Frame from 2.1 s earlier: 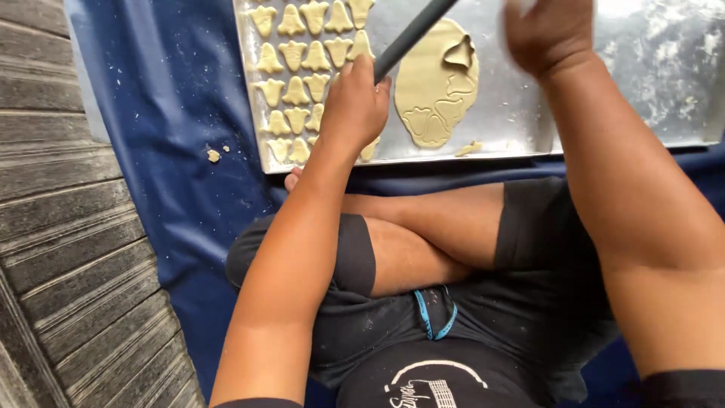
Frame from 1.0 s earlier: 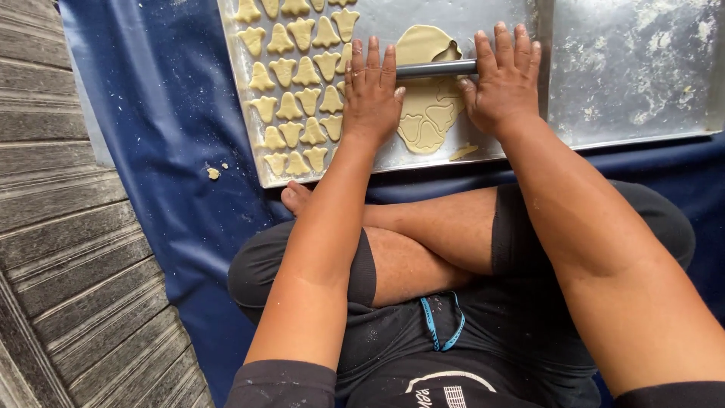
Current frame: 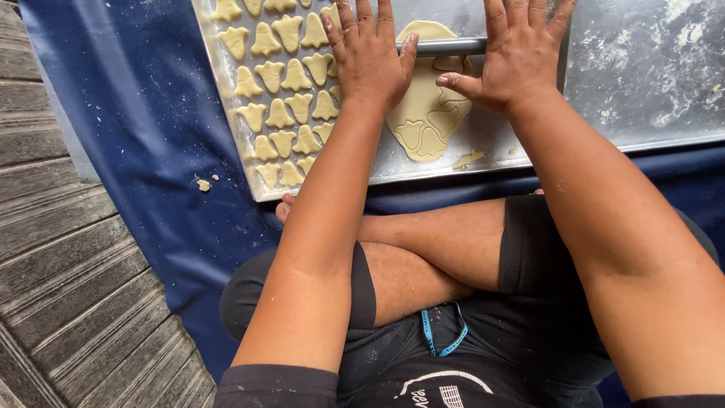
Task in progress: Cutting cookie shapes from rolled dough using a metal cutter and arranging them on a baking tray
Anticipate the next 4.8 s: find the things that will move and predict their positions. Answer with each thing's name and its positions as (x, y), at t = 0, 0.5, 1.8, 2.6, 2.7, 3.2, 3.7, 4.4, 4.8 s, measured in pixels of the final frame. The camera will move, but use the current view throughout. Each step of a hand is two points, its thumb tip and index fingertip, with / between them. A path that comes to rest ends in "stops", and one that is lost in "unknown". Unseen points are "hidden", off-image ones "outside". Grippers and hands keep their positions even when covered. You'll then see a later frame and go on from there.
dark gray rolling pin: (444, 46) (444, 60) (447, 3) (268, 36) (264, 33) (264, 22) (274, 66) (274, 97) (277, 97)
bell-shaped metal cookie cutter: (451, 57) (451, 57) (451, 57) (492, 46) (504, 10) (508, 5) (467, 61) (436, 99) (413, 111)
left hand: (414, 36)/outside (411, 63)/(381, 13) (380, 38)/(364, 32) (302, 96)/(305, 63) (301, 95)/(309, 63) (302, 88)/(315, 62) (293, 95)/(309, 80) (295, 99)/(288, 67) (295, 99)/(287, 69)
right hand: (439, 79)/outside (440, 115)/(485, 25) (504, 30)/outside (482, 45)/(494, 23) (504, 24)/(521, 11) (493, 16)/outside (464, 69)/(460, 29) (443, 121)/(439, 78) (414, 120)/(408, 89)

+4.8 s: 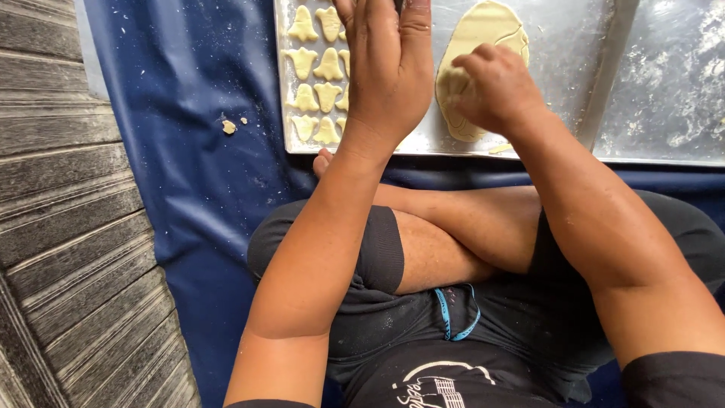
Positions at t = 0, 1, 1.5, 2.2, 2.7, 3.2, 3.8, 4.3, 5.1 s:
dark gray rolling pin: (399, 3) (395, 1) outside outside outside (485, 52) outside outside outside
bell-shaped metal cookie cutter: (461, 84) (467, 81) (482, 63) (481, 71) (481, 72) (481, 72) (481, 72) (476, 67) (474, 67)
left hand: (420, 6)/outside (418, 9)/outside (411, 3)/outside (417, 7)/outside (416, 10)/(419, 1) (429, 74)/(419, 64) outside (458, 86)/(460, 48) (460, 68)/(462, 64)
right hand: (460, 93)/(462, 61) (510, 83)/(488, 50) (497, 74)/(512, 28) (482, 97)/(488, 53) (530, 66)/(528, 30) (550, 14)/(555, 4) (584, 22)/(589, 7) (577, 14)/(582, 4) (569, 15)/(573, 8)

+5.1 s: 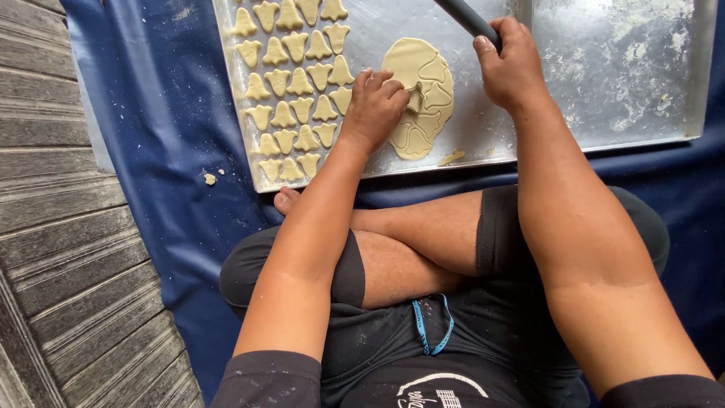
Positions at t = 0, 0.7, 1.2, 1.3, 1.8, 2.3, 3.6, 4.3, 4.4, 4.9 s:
dark gray rolling pin: (457, 8) (447, 11) (418, 101) (419, 98) (417, 104) (420, 102) (424, 93) (426, 90) stops
left hand: (402, 100)/(404, 96) (399, 108)/(405, 94) (384, 94)/(372, 63) (387, 96)/(372, 65) (388, 99)/(369, 59) (391, 100)/(371, 58) (394, 88)/(372, 49) (396, 73)/(374, 34) (396, 70)/(374, 31) (396, 65)/(374, 27)
right hand: (483, 40)/(485, 33) (480, 47)/(482, 43) (444, 106)/(445, 91) (445, 106)/(446, 89) (434, 123)/(448, 76) (421, 139)/(449, 74) (418, 152)/(448, 80) (418, 136)/(449, 67) (416, 132)/(448, 62) (418, 127)/(445, 56)

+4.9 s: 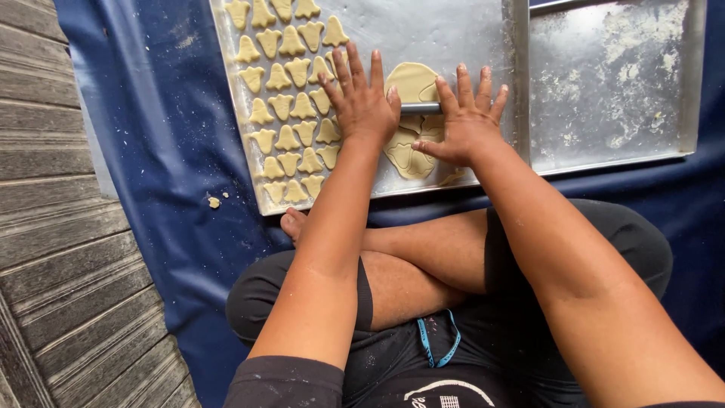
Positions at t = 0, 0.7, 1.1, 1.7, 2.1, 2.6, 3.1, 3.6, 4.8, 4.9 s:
dark gray rolling pin: (423, 108) (425, 111) (426, 107) (426, 104) (403, 80) (255, 53) (283, 51) (277, 51) (262, 46) (263, 44)
bell-shaped metal cookie cutter: (415, 119) (415, 119) (415, 119) (415, 119) (415, 119) (411, 116) (413, 115) (400, 76) (376, 107) (378, 106)
left hand: (394, 89)/(372, 52) (391, 107)/(369, 75) (393, 100)/(371, 68) (395, 95)/(371, 79) (355, 103)/(342, 86) (286, 114)/(273, 94) (302, 97)/(280, 72) (294, 97)/(288, 71) (282, 90)/(298, 82) (282, 90)/(298, 78)
right hand: (417, 148)/(442, 79) (419, 165)/(441, 93) (420, 156)/(441, 84) (415, 151)/(439, 77) (437, 95)/(463, 50) (418, 117)/(418, 103) (417, 111)/(420, 92) (444, 88)/(436, 66) (398, 113)/(398, 81) (383, 121)/(391, 84)

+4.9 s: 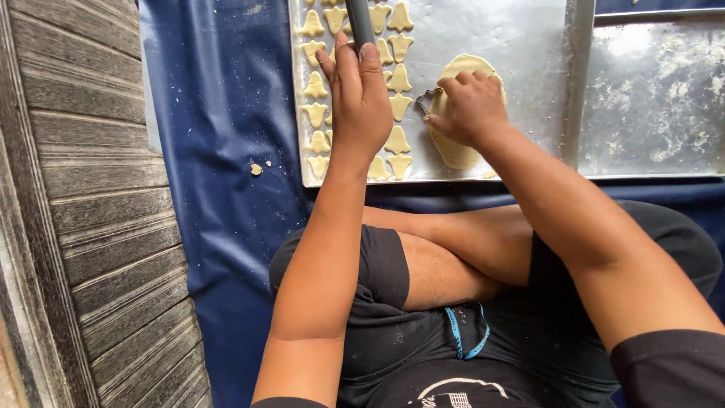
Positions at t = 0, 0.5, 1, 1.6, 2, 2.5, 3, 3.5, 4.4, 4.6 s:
dark gray rolling pin: (358, 14) (367, 24) (370, 28) (371, 33) (373, 33) (371, 34) (369, 29) outside (450, 114) (450, 118)
bell-shaped metal cookie cutter: (428, 103) (450, 118) (445, 123) (444, 122) (446, 123) (446, 122) (444, 114) stops
left hand: (369, 57)/(378, 53) (376, 55)/(370, 41) (378, 57)/(366, 36) (378, 56)/(380, 50) (380, 58)/(363, 34) (378, 59)/(370, 40) (374, 55)/(383, 53) (378, 49)/(364, 26) (418, 128)/(413, 128) (418, 128)/(413, 123)
right hand: (431, 117)/(444, 83) (457, 134)/(440, 105) (467, 135)/(453, 112) (462, 135)/(453, 105) (462, 133)/(452, 127) (467, 134)/(460, 115) (472, 105)/(471, 91) (396, 94)/(413, 43) (483, 119)/(474, 93) (475, 114)/(475, 105)

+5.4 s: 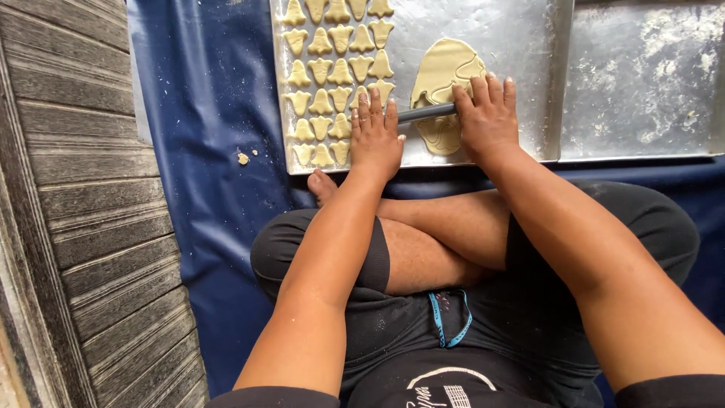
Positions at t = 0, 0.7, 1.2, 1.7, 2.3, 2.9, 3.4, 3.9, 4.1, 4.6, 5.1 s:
dark gray rolling pin: (431, 112) (430, 111) (429, 109) (431, 112) (439, 114) (440, 109) (439, 114) (449, 103) (446, 95) (445, 94) (448, 101)
left hand: (402, 136)/(388, 101) (414, 130)/(389, 82) (419, 121)/(388, 74) (408, 136)/(392, 87) (419, 108)/(402, 68) (425, 86)/(417, 50) (419, 114)/(399, 79) (419, 109)/(393, 75) (416, 96)/(395, 61) (414, 93)/(396, 62) (421, 111)/(398, 80)
right hand: (460, 115)/(459, 87) (432, 130)/(459, 73) (425, 129)/(456, 62) (431, 151)/(450, 90) (434, 141)/(467, 92) (431, 141)/(462, 94) (437, 156)/(454, 95) (428, 138)/(452, 73) (424, 134)/(448, 64) (422, 137)/(446, 70) (432, 155)/(450, 83)

